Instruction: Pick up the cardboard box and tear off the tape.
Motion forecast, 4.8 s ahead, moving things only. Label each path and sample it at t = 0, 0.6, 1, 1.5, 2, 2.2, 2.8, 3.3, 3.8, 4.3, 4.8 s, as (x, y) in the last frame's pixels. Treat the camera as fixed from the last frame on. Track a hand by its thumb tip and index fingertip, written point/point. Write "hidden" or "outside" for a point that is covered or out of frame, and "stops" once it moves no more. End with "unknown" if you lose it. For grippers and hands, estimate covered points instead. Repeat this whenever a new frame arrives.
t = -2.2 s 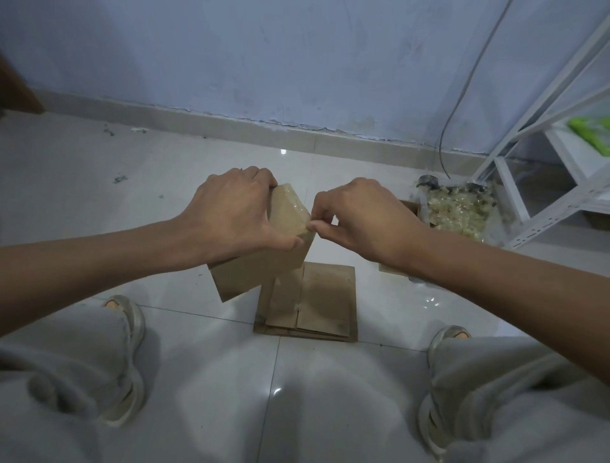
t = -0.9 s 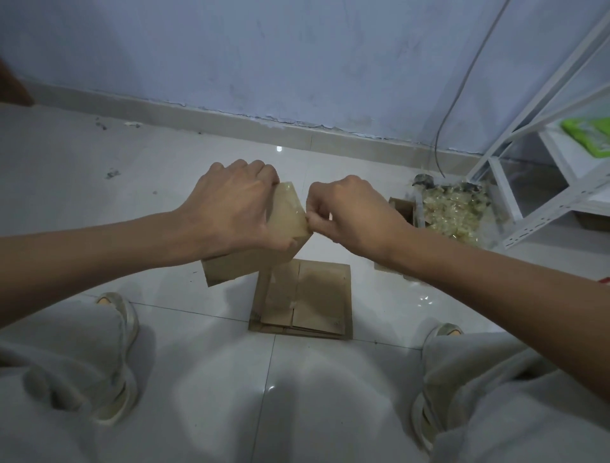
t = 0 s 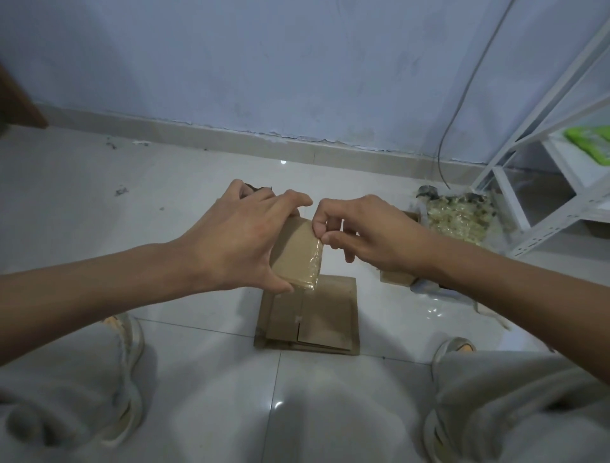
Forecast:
brown cardboard box: (286, 252) (285, 250) (282, 250) (284, 249) (275, 257) (271, 259) (266, 260) (268, 251) (268, 240) (267, 241) (263, 265)
strip of clear packing tape: (315, 254) (316, 253) (315, 257) (316, 256) (314, 249) (311, 253) (308, 242) (311, 240) (306, 233) (304, 234) (308, 242)
left hand: (296, 294)/(304, 204) (298, 290)/(307, 191) (291, 292)/(303, 190) (296, 288)/(306, 190) (294, 277)/(302, 211) (296, 278)/(300, 214) (288, 265)/(291, 213) (296, 260)/(286, 202) (292, 253)/(279, 195) (291, 253)/(275, 200) (294, 265)/(281, 214)
right hand: (325, 234)/(322, 236) (322, 231)/(309, 227) (330, 237)/(328, 244) (325, 240)/(321, 246) (333, 237)/(319, 232) (319, 253)/(300, 242) (320, 248)/(309, 234) (312, 261)/(321, 245) (302, 251)/(310, 234) (306, 247)/(305, 236) (313, 252)/(318, 253)

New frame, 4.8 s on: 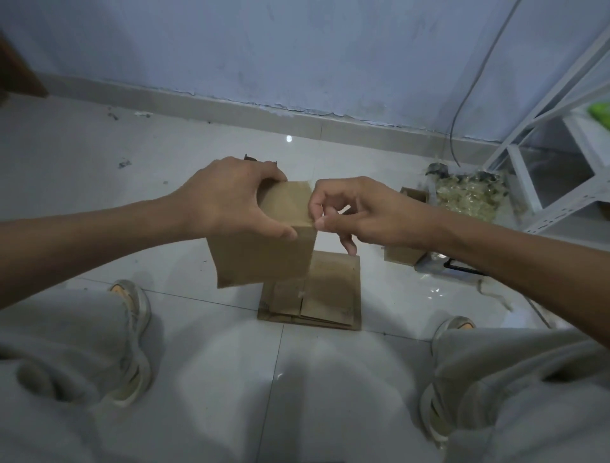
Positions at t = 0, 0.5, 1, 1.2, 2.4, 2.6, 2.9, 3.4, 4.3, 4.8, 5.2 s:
brown cardboard box: (267, 235) (267, 246) (269, 270) (277, 277) (272, 279) (271, 279) (282, 263) (294, 254) (291, 228) (289, 231) (291, 237)
strip of clear packing tape: (314, 212) (313, 211) (314, 214) (313, 202) (315, 218) (323, 213) (326, 192) (318, 195) (332, 237) (338, 232) (337, 238)
left hand: (299, 233)/(286, 183) (307, 227)/(286, 194) (301, 224)/(291, 219) (299, 215)/(290, 231) unknown
right hand: (318, 222)/(323, 223) (316, 210)/(307, 195) (323, 213)/(326, 217) (325, 199)/(323, 196) (326, 215)/(325, 218) (336, 210)/(336, 217) (334, 195)/(329, 182) (330, 206)/(340, 215) (302, 208)/(332, 217) (335, 213)/(345, 224) (330, 230)/(336, 211)

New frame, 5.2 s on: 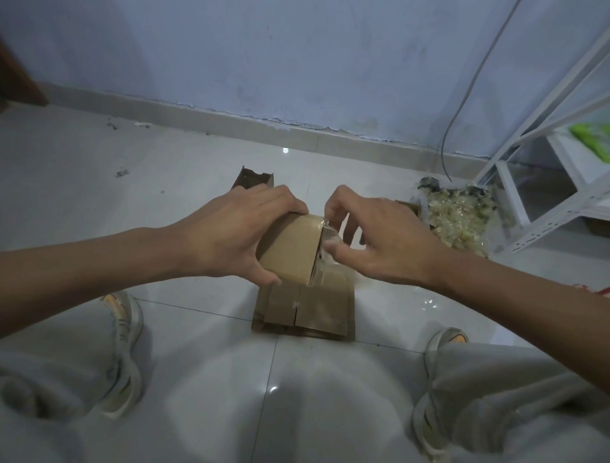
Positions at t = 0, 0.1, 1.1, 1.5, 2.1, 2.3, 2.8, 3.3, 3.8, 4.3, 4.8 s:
brown cardboard box: (286, 248) (283, 252) (287, 255) (289, 235) (289, 237) (287, 229) (289, 236) (290, 234) (286, 226) (290, 230) (299, 233)
strip of clear packing tape: (330, 250) (338, 263) (332, 251) (330, 257) (321, 241) (319, 234) (320, 242) (335, 242) (317, 239) (335, 223) (340, 230)
left hand: (282, 285)/(301, 215) (283, 290)/(305, 220) (281, 291)/(293, 221) (278, 277)/(293, 221) (280, 282)/(285, 212) (284, 269)/(277, 202) (287, 276)/(282, 210) (291, 274)/(286, 207) (284, 264)/(277, 198) (286, 270)/(284, 200) (292, 272)/(294, 204)
right hand: (323, 243)/(329, 224) (316, 246)/(321, 216) (331, 217)/(324, 232) (322, 233)/(326, 241) (341, 228)/(325, 220) (347, 218)/(330, 219) (323, 219)/(330, 218) (345, 217)/(327, 209) (326, 261)/(311, 213) (340, 228)/(336, 210) (344, 227)/(341, 229)

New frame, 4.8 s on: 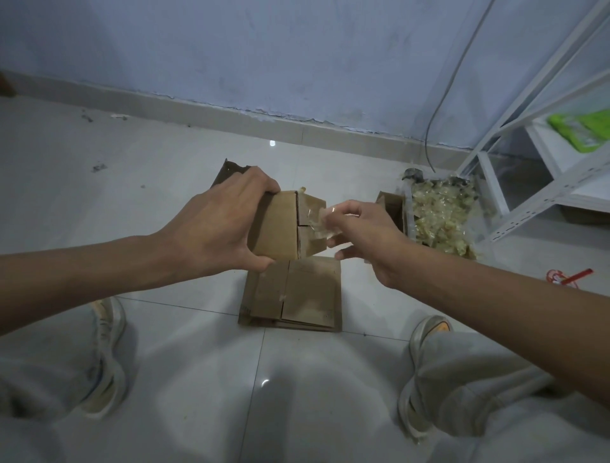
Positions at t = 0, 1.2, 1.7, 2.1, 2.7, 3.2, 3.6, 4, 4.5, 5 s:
brown cardboard box: (280, 225) (281, 236) (283, 229) (281, 225) (278, 227) (281, 227) (268, 238) (273, 239) (274, 231) (276, 233)
strip of clear packing tape: (322, 221) (307, 232) (316, 229) (308, 218) (314, 223) (311, 224) (298, 222) (309, 225) (310, 233) (315, 234)
left hand: (274, 265)/(274, 195) (283, 273)/(292, 207) (279, 266)/(287, 204) (274, 264)/(284, 200) (273, 263)/(285, 200) (277, 265)/(289, 200) (294, 253)/(280, 198) (285, 264)/(279, 209) (286, 258)/(276, 197) (274, 263)/(283, 207)
right hand: (326, 219)/(324, 220) (306, 219)/(304, 229) (315, 213)/(323, 217) (307, 217)/(307, 217) (319, 212)/(327, 217) (302, 218)/(314, 217) (299, 215)/(302, 213) (314, 223)/(319, 213) (296, 219)/(309, 229) (309, 220)/(313, 230)

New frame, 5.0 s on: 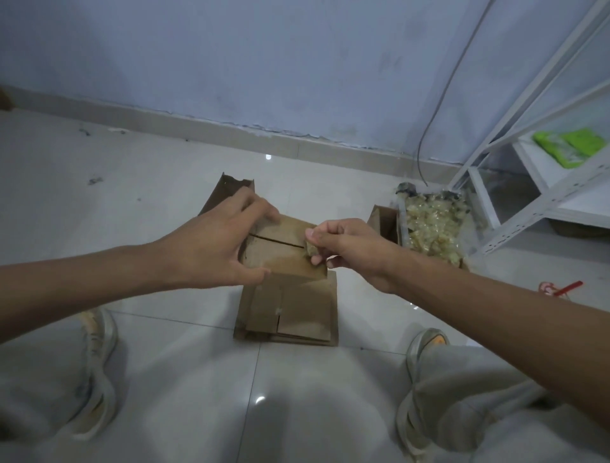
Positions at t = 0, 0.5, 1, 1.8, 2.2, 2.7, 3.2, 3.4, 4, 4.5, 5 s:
left hand: (271, 276)/(280, 221) (278, 267)/(279, 224) (281, 269)/(282, 217) (275, 270)/(279, 211) (270, 279)/(280, 205) (277, 277)/(287, 215) (284, 278)/(296, 220) (288, 283)/(299, 229) (280, 279)/(285, 225) (285, 277)/(273, 208) (300, 276)/(274, 231)
right hand: (306, 234)/(309, 244) (311, 223)/(316, 234) (308, 228)/(325, 234) (301, 230)/(308, 241) (309, 243)/(311, 256) (310, 233)/(310, 238) (303, 239)/(310, 228) (294, 247)/(315, 257) (316, 228)/(319, 239) (296, 219)/(320, 221) (341, 226)/(335, 223)

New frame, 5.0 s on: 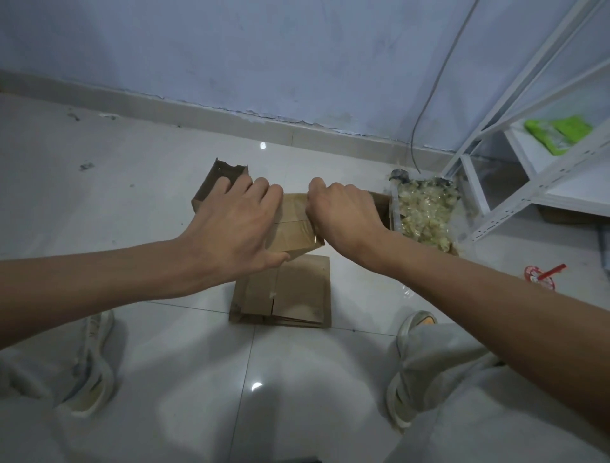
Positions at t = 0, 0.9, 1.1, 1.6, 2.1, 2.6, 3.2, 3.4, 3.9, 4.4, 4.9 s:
brown cardboard box: (276, 227) (265, 255) (273, 263) (271, 266) (232, 226) (226, 222) (230, 221) (232, 218) (246, 220) (247, 209) (248, 260)
strip of clear packing tape: (315, 227) hidden hidden hidden (291, 225) (278, 233) (275, 225) (278, 224) (287, 234) (293, 212) (301, 281)
left hand: (292, 252)/(267, 209) (302, 224)/(293, 210) (308, 232)/(298, 219) (311, 228)/(294, 222) (280, 225)/(260, 184) (273, 232)/(252, 187) (275, 226)/(256, 182) (272, 231)/(267, 181) (266, 246)/(273, 187) (268, 220)/(281, 165) (262, 280)/(302, 206)
right hand: (333, 206)/(327, 203) (293, 191)/(296, 180) (308, 198)/(304, 195) (306, 186)/(307, 198) (283, 196)/(284, 193) (278, 203)/(288, 211) (276, 202)/(285, 212) (281, 204)/(292, 209) (287, 210)/(289, 223) (302, 176)/(305, 197) (289, 260)/(307, 260)

